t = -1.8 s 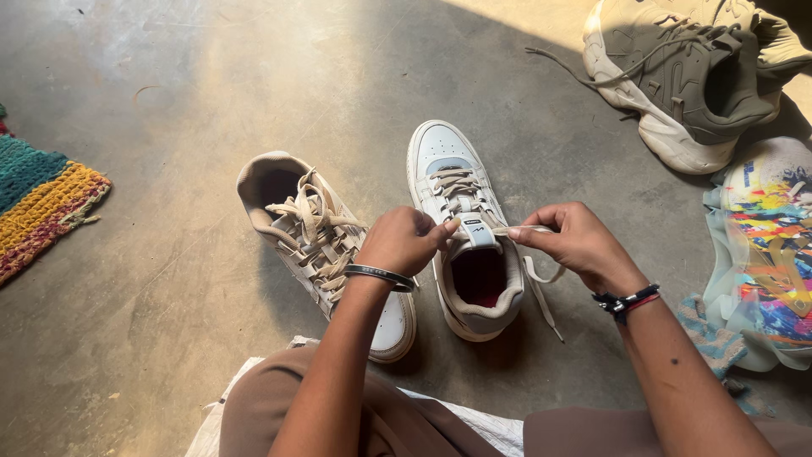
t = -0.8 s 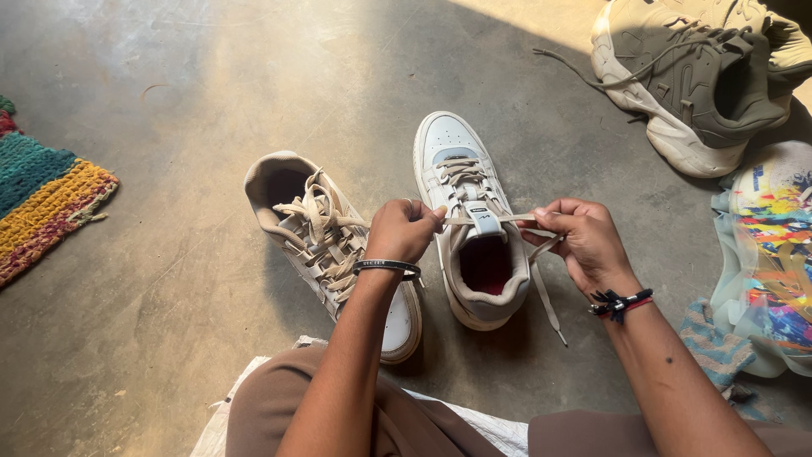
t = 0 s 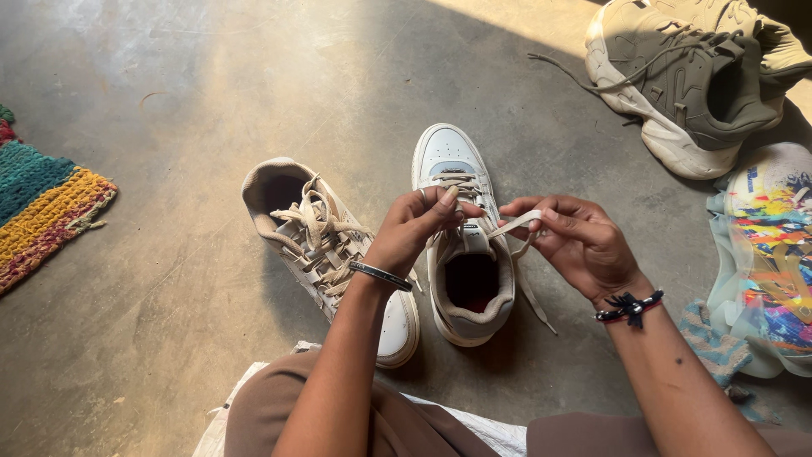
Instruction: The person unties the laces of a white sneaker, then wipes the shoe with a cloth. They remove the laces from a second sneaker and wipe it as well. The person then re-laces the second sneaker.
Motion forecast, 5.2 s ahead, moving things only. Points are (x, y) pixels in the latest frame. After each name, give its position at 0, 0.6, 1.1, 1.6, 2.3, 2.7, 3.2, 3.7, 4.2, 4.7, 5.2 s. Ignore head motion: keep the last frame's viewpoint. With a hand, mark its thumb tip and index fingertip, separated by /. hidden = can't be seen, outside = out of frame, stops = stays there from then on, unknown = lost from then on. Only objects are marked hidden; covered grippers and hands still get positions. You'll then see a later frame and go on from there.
white sneaker with red insole: (463, 235) (467, 237) (467, 239) (465, 239) (471, 249) (472, 244) (470, 241) (472, 241) (472, 244) (470, 240) (468, 239)
beige shoelace: (471, 215) (468, 217) (468, 216) (474, 217) (506, 218) (490, 226) (485, 228) (482, 230) (489, 235) (481, 232) (469, 235)
left hand: (453, 194)/(467, 208) (434, 190)/(434, 208) (416, 198)/(422, 206) (462, 186)/(471, 205) (506, 203)/(501, 214) (481, 178)/(501, 211) (465, 214)/(480, 199) (449, 240)/(448, 227) (476, 242)/(472, 230) (473, 259)/(435, 253) (393, 219)/(365, 238)
right hand: (551, 208)/(536, 224) (546, 204)/(547, 220) (550, 206)/(552, 218) (537, 198)/(524, 209) (502, 229)/(502, 196) (516, 198)/(507, 204) (545, 208)/(561, 209) (539, 230)/(543, 224) (527, 230)/(530, 240) stops

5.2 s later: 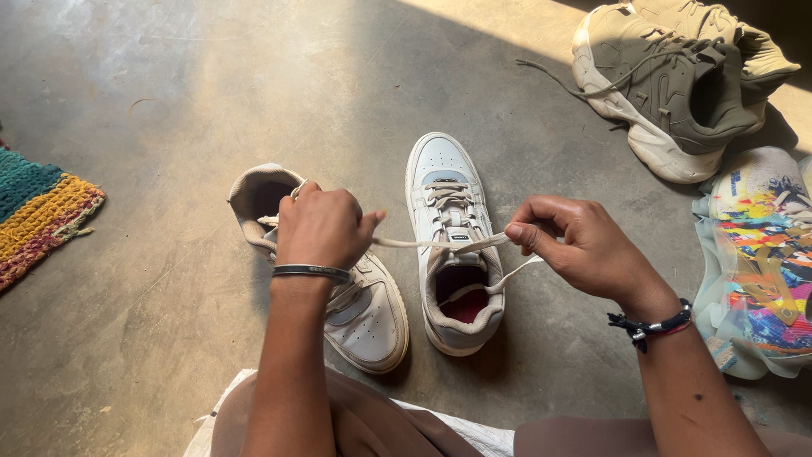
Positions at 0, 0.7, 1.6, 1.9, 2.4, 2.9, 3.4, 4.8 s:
beige shoelace: (457, 239) (483, 243) (474, 220) (468, 213) (460, 211) (458, 220) (479, 245) (470, 235)
left hand: (382, 223)/(354, 242) (493, 212)/(477, 234) (474, 227)/(468, 240) (459, 206)/(459, 224) (439, 207)/(444, 227) (454, 211)/(454, 232) (478, 239)/(468, 260) (458, 229)/(462, 225)
right hand: (510, 231)/(514, 242) (504, 238)/(511, 239) (591, 195)/(586, 180) (509, 211)/(507, 187) (463, 237)/(468, 217) (462, 243)/(465, 241) (564, 246)/(573, 260) (498, 242)/(492, 242)

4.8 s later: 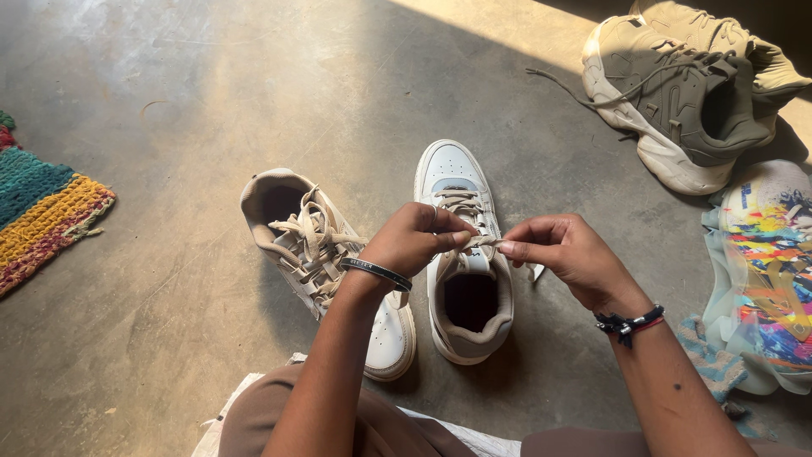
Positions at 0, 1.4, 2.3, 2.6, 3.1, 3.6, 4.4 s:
left hand: (469, 236)/(472, 231) (435, 238)/(426, 244) (464, 226)/(448, 235) (452, 213)/(447, 228) (459, 199)/(472, 207) (466, 201)/(480, 199) (453, 193)/(458, 188)
right hand: (508, 250)/(502, 249) (525, 254)/(533, 258) (527, 256)/(528, 248) (550, 278)/(541, 278) (547, 227)/(529, 229) (540, 222)/(533, 205) (524, 213)/(517, 206)

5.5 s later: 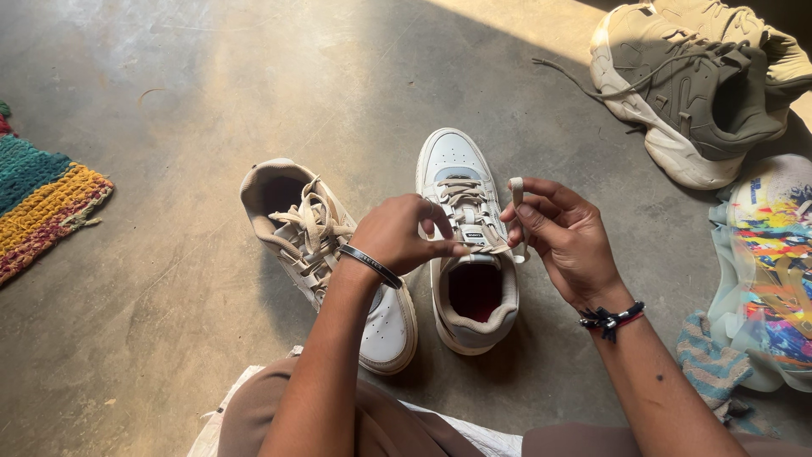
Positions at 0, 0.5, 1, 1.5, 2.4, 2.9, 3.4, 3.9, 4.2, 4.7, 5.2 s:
beige shoelace: (483, 242) (486, 238) (484, 240) (476, 243) (492, 225) (494, 230) (496, 229) (497, 234) (497, 239) (482, 221) (479, 232)
left hand: (464, 252)/(439, 238) (478, 212)/(471, 225) (473, 205)/(485, 203) (464, 197)/(470, 200) (494, 226)/(488, 216) (495, 230)/(492, 213) (491, 223)/(493, 217) (497, 247)/(492, 217) (488, 238)/(494, 221) (479, 226)/(480, 226) (474, 211)/(477, 213)
right hand: (524, 210)/(513, 186) (527, 210)/(518, 181) (524, 211)/(517, 180) (518, 224)/(508, 198) (490, 230)/(492, 203) (511, 211)/(501, 215) (524, 199)/(516, 204) (526, 198)/(519, 201) (521, 203)/(517, 195) (479, 243)/(474, 235) (506, 238)/(506, 243)

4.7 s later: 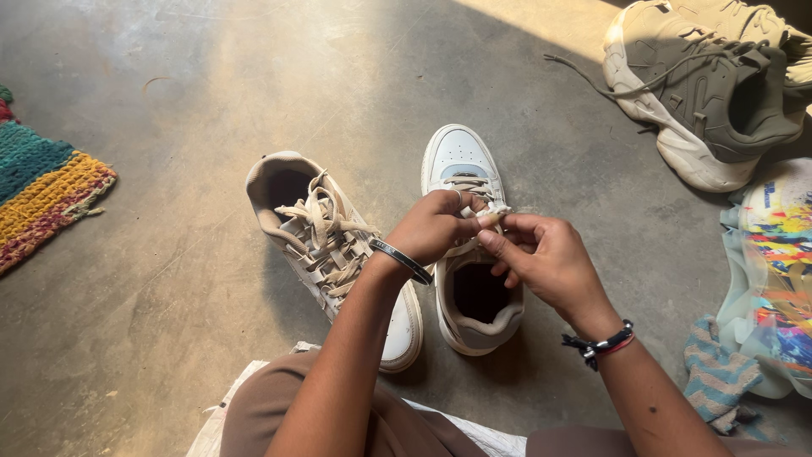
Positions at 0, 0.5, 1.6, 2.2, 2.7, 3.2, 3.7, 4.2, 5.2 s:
beige shoelace: (491, 216) (488, 227) (484, 235) (483, 237) (484, 240) (487, 241) (486, 242) (484, 239) (486, 235)
left hand: (488, 220)/(488, 221) (484, 205)/(486, 207) (467, 226)/(460, 205) (454, 215)/(446, 208) (434, 212)/(428, 200) (420, 210)/(420, 206) stops
right hand: (488, 239)/(483, 230) (515, 233)/(515, 239) (501, 280)/(530, 277) (525, 279)/(546, 281) (538, 275)/(531, 277) (553, 236)/(547, 247) (560, 235)/(550, 243) (545, 219)/(535, 226) (556, 263)/(513, 248)

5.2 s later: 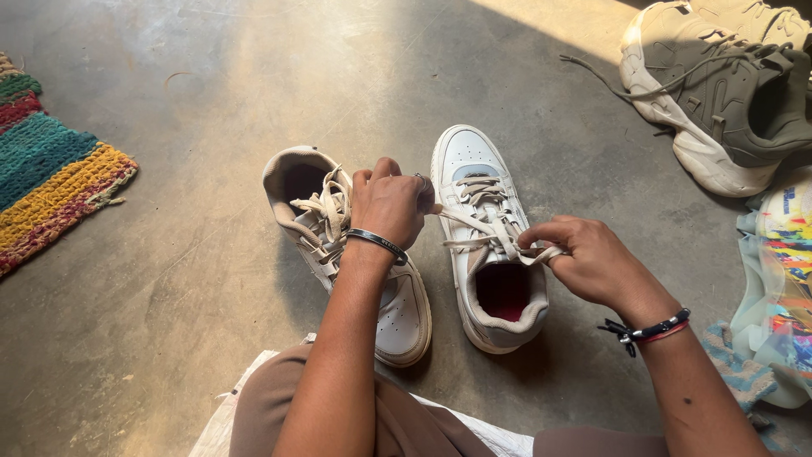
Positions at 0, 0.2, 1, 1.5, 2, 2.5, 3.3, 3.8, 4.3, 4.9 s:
beige shoelace: (497, 234) (497, 233) (493, 231) (496, 230) (497, 230) (496, 231) (495, 234) (494, 231) (509, 233) (514, 243)
left hand: (431, 210)/(428, 207) (432, 208)/(428, 204) (456, 227)/(458, 202) (449, 237)/(470, 203) (478, 224)/(462, 222) (485, 226)/(466, 225) (468, 223)/(468, 216) (472, 224)/(439, 208) (495, 238)/(491, 220) (491, 205)/(496, 199)
right hand: (569, 264)/(524, 247) (563, 263)/(521, 247) (543, 263)/(522, 248) (542, 261)/(524, 248) (513, 271)/(527, 257) (518, 262)/(527, 256) (529, 268)/(534, 263) (521, 269)/(536, 250) (517, 265)/(528, 233) (549, 235)/(544, 205)

